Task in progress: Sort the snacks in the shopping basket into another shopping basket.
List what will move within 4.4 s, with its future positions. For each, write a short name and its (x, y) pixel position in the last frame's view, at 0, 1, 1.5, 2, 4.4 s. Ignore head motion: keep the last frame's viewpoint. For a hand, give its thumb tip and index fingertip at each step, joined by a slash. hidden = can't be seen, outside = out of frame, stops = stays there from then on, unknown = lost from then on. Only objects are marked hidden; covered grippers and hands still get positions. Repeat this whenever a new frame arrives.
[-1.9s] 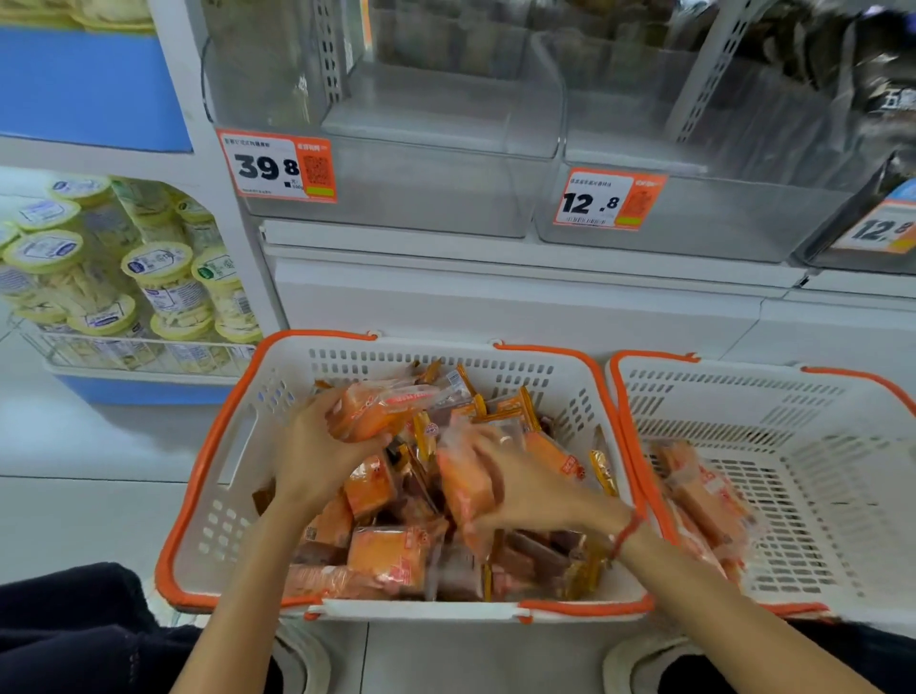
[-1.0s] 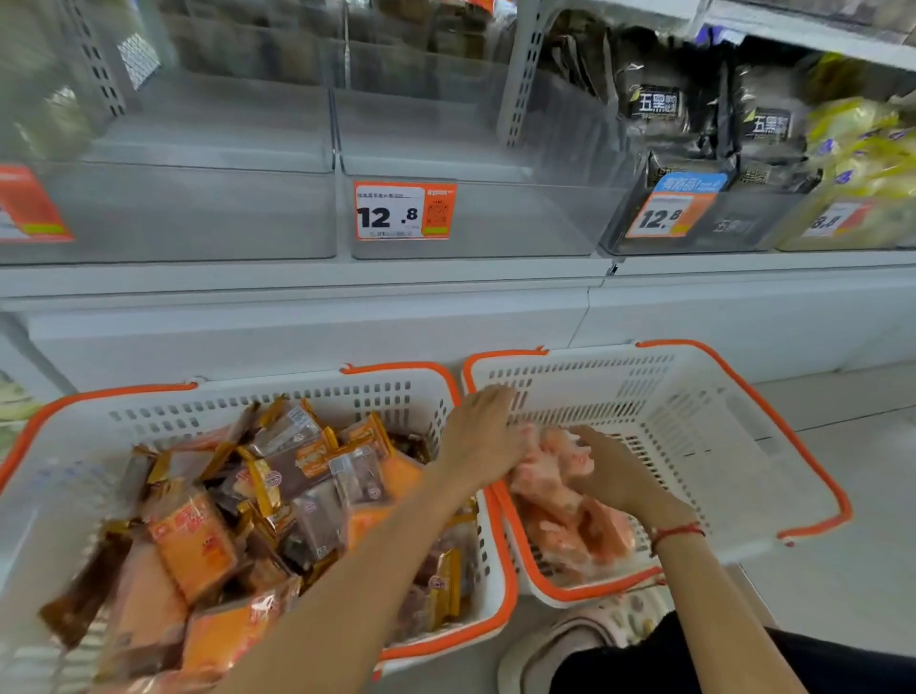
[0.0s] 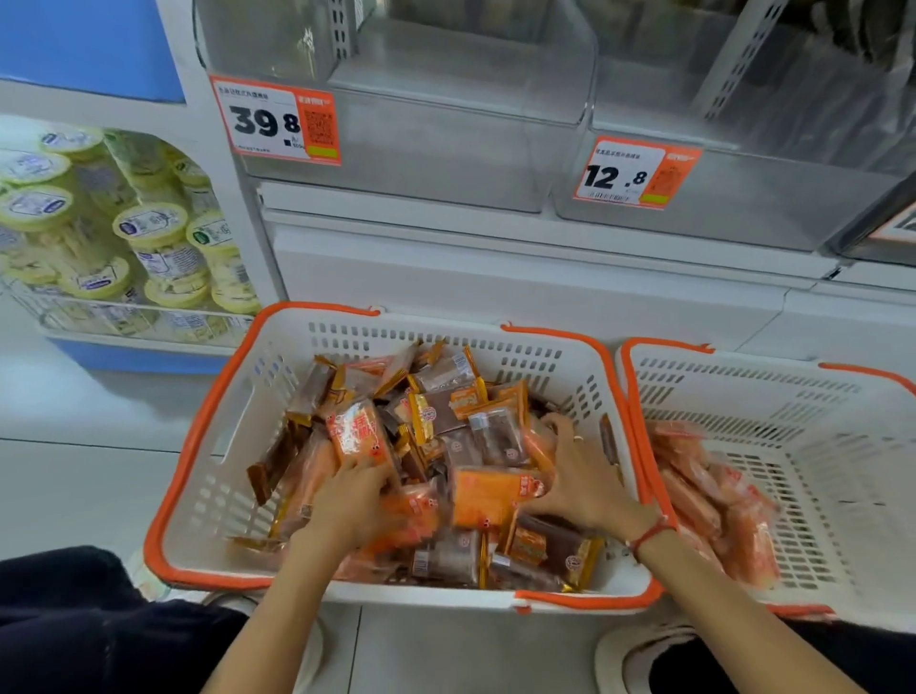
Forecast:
orange snack packet: (404, 518) (706, 417) hidden hidden hidden
orange snack packet: (494, 497) (762, 442) hidden hidden hidden
orange snack packet: (538, 446) (544, 447) (531, 442) (529, 421) hidden
orange snack packet: (359, 436) (359, 436) (373, 440) (383, 468) hidden
left hand: (411, 510)/(402, 482) (706, 406)/(668, 374) (365, 418)/(371, 395) (379, 468)/(356, 428) (397, 551)/(367, 556)
right hand: (510, 507)/(542, 424) (727, 477)/(743, 427) (546, 423)/(539, 404) (531, 441)/(546, 430) (528, 429)/(518, 417)

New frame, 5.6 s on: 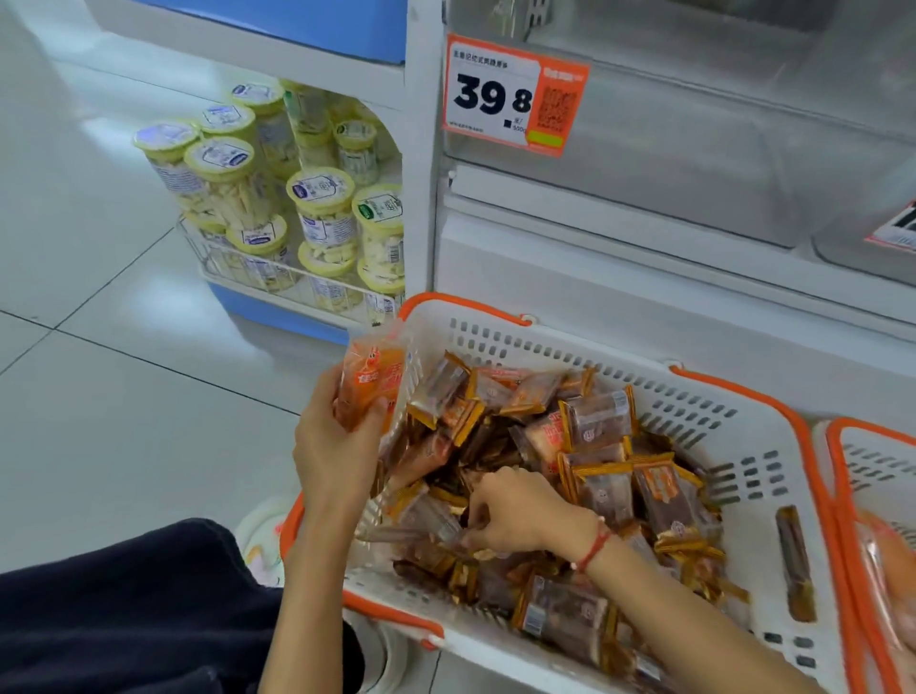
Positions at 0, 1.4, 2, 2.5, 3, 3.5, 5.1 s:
orange snack packet: (371, 379) outside hidden hidden hidden hidden hidden
orange snack packet: (544, 438) (544, 438) (544, 438) (556, 442) (573, 442) (577, 429) hidden
orange snack packet: hidden hidden hidden hidden (623, 492) (605, 476) hidden
left hand: (383, 398)/(369, 359) (551, 428)/(553, 425) (525, 446)/(518, 433) (535, 415)/(552, 370) (524, 420)/(545, 381) (545, 450)/(566, 405) (546, 467)/(550, 440)
right hand: (461, 536)/(486, 535) outside (799, 462)/(802, 430) (570, 483)/(608, 393) (597, 603)/(594, 571) (589, 507)/(646, 432) (877, 473)/(876, 459)

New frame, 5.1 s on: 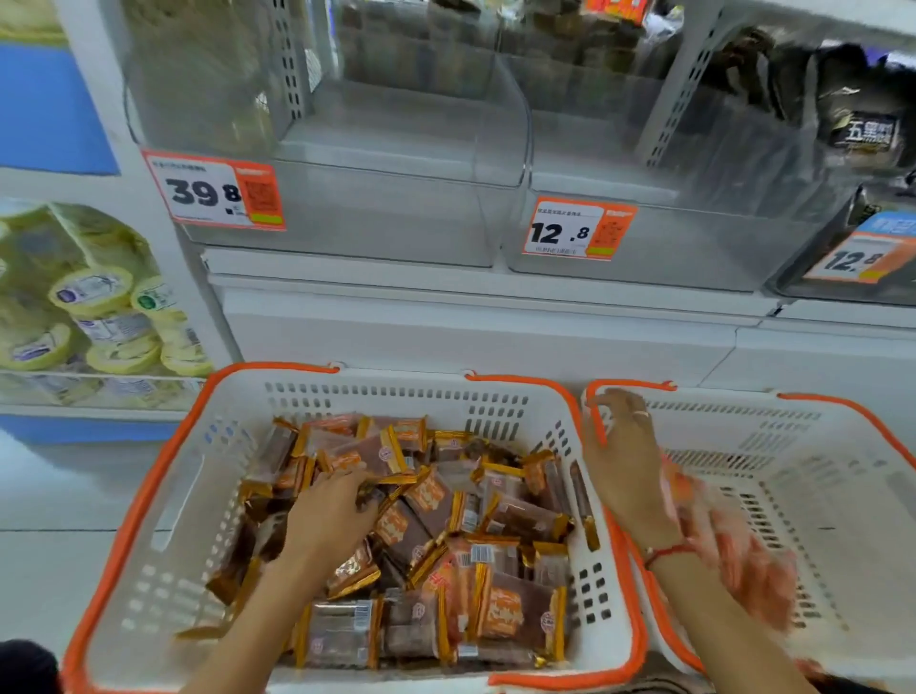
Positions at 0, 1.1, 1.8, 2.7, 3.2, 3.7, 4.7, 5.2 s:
orange snack packet: hidden (307, 435) (312, 435) (177, 403) (507, 407) (656, 477) hidden hidden
orange snack packet: hidden hidden hidden (325, 462) (525, 495) (663, 508) hidden hidden
left hand: (373, 494)/(377, 468) (193, 484)/(169, 441) (301, 460)/(274, 397) (175, 406)/(164, 391) (482, 413)/(508, 417) (436, 533)/(428, 495) (171, 469)/(157, 453) (170, 471)/(153, 451)
right hand: (592, 414)/(592, 404) (385, 561)/(400, 563) (311, 436)/(303, 416) (347, 464)/(355, 446) (497, 441)/(519, 397) (636, 482)/(684, 465) (315, 483)/(319, 468) (340, 498)/(326, 484)

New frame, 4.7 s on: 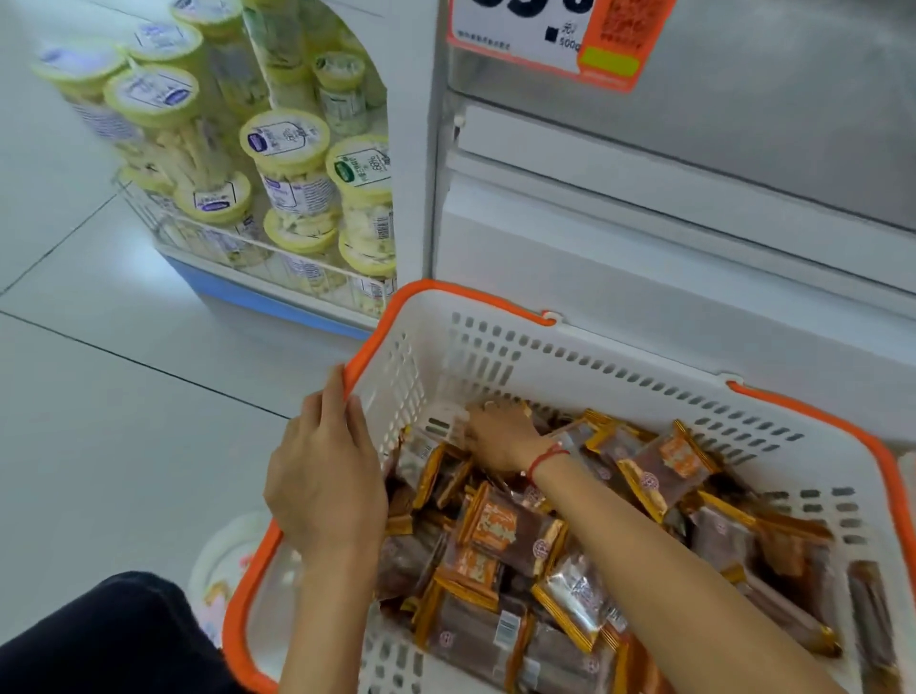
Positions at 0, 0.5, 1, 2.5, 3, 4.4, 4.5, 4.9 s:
orange snack packet: hidden (517, 481) outside hidden hidden hidden hidden hidden
orange snack packet: hidden hidden hidden hidden hidden (509, 520) (508, 508) (541, 512)
left hand: (348, 401)/(333, 372) (347, 403)/(330, 370) (563, 559)/(558, 495) (480, 530)/(468, 478) (474, 448)/(464, 411) (400, 402)/(351, 355) (401, 402)/(352, 355) (399, 416)/(346, 352)
right hand: (469, 434)/(472, 415) (530, 498)/(514, 473) outside (584, 535)/(578, 475) (594, 534)/(618, 478) (520, 533)/(513, 478) (496, 540)/(507, 484) (564, 504)/(556, 502)

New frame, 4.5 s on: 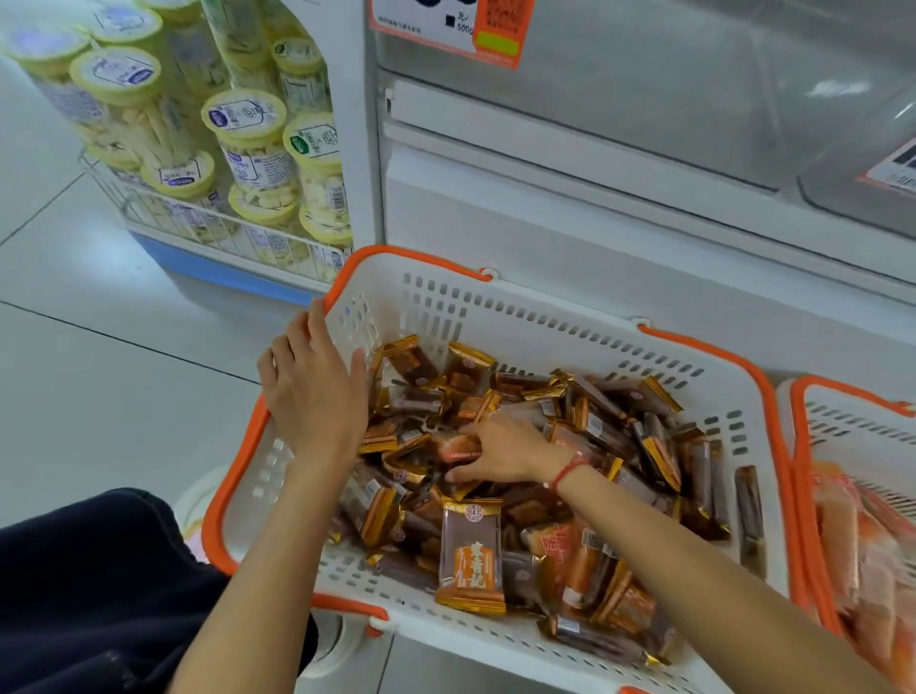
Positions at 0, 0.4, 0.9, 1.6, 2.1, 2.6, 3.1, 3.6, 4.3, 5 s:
orange snack packet: (459, 448) (480, 438) outside hidden hidden hidden hidden hidden hidden hidden
left hand: (358, 350)/(312, 308) (356, 362)/(306, 305) (501, 508)/(509, 448) (420, 402)/(416, 369) (350, 391)/(295, 327) (361, 382)/(297, 325) (482, 504)/(486, 461) (476, 433)/(481, 393) (447, 375)/(439, 353) (460, 445)/(457, 408)
right hand: (448, 473)/(461, 430) (499, 429)/(496, 432) outside (518, 418)/(503, 418) (488, 450)/(469, 431) (543, 441)/(535, 424) unknown

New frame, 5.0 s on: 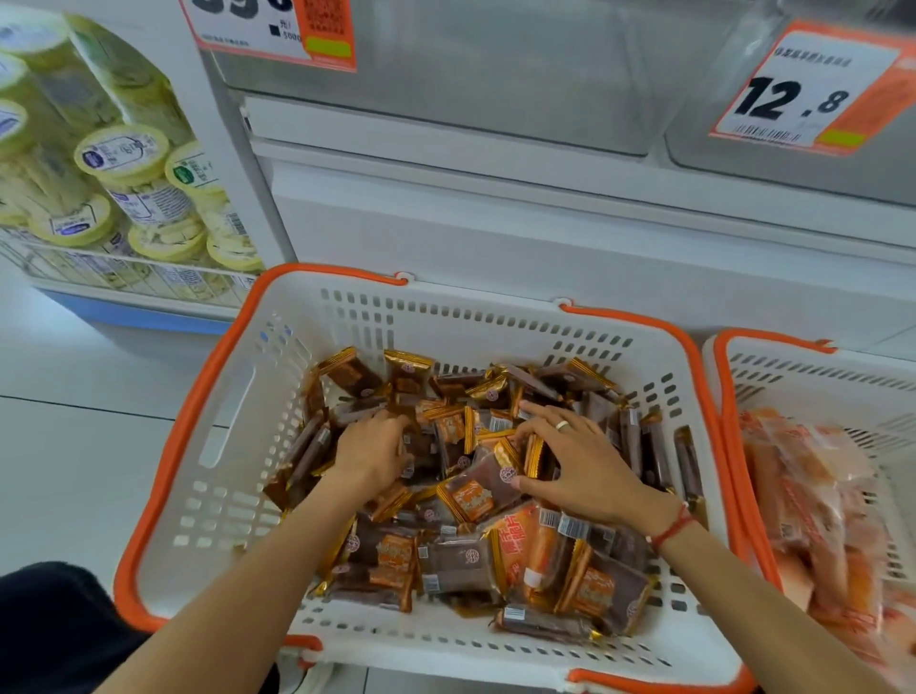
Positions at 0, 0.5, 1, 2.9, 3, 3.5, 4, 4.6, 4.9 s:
left hand: (411, 452)/(405, 415) (343, 427)/(335, 385) (355, 455)/(384, 402) (406, 560)/(403, 513) (385, 562)/(389, 515) (370, 451)/(358, 432) (339, 454)/(334, 419) (357, 421)/(362, 373) (459, 482)/(480, 422)
right hand: (509, 478)/(511, 440) (509, 480)/(507, 438) (477, 453)/(485, 427) (436, 500)/(431, 458) (422, 580)/(412, 486) (476, 525)/(485, 480) (509, 450)/(521, 427) (410, 460)/(426, 415) (533, 483)/(517, 451)

